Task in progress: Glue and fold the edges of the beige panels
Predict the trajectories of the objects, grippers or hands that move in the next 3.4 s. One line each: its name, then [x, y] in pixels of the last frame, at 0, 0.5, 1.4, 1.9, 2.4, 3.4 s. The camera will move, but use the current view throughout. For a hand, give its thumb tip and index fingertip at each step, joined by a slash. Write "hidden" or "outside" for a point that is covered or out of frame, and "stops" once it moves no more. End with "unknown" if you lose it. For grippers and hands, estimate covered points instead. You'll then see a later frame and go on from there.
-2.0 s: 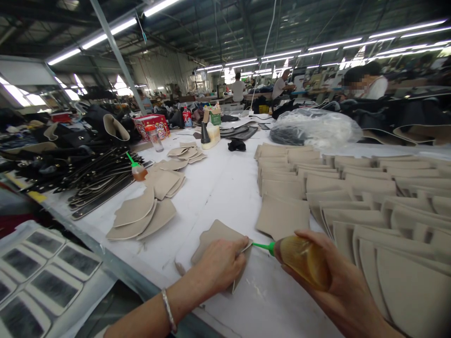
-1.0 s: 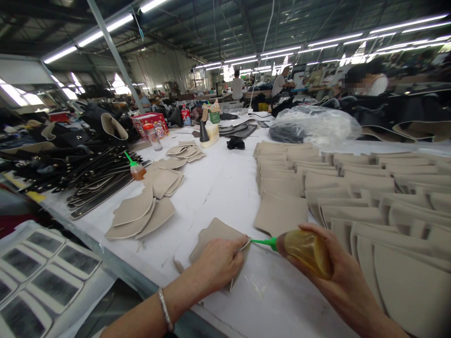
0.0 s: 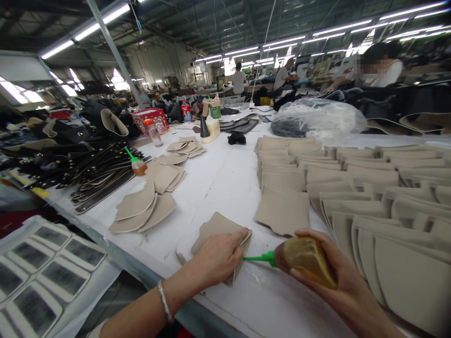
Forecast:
amber glue bottle with green nozzle: [304, 260] [299, 280] [300, 274] [302, 262] [303, 258] [347, 254]
right hand: [293, 269]/[295, 241] [293, 283]/[294, 250] [290, 285]/[296, 253] [292, 270]/[298, 242] [294, 261]/[301, 235] [354, 245]/[330, 232]

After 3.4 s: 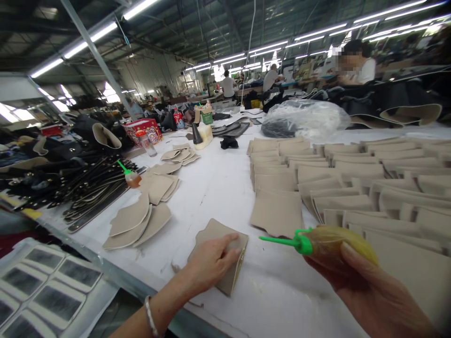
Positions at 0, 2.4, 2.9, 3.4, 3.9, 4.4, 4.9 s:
amber glue bottle with green nozzle: [337, 251] hidden [343, 252] [333, 256] [284, 244] stops
beige panel: [219, 251] [276, 213] stops
beige panel: [130, 216] [192, 218] [227, 241] [216, 237] stops
left hand: [237, 249]/[238, 237] [188, 233]/[196, 234] [229, 274]/[235, 263] [225, 250]/[231, 241] [225, 248]/[239, 231] [228, 248]/[242, 234] [229, 249]/[240, 237]

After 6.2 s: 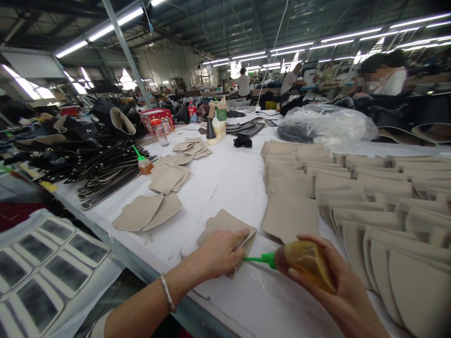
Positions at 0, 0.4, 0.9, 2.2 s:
amber glue bottle with green nozzle: [304, 265] [307, 269] [297, 278] [306, 262]
right hand: [295, 263]/[302, 240] [294, 274]/[301, 247] [292, 275]/[297, 249] [295, 265]/[303, 241]

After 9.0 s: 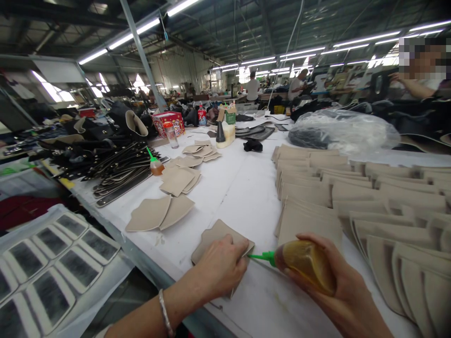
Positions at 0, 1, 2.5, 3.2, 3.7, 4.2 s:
amber glue bottle with green nozzle: [305, 264] [299, 295] [314, 270] [310, 281] [309, 276] [310, 269]
left hand: [241, 257]/[249, 253] [239, 260]/[250, 245] stops
right hand: [293, 263]/[299, 239] [291, 293]/[293, 260] [301, 276]/[310, 249] [297, 280]/[304, 253] [299, 280]/[306, 252] [299, 274]/[309, 250]

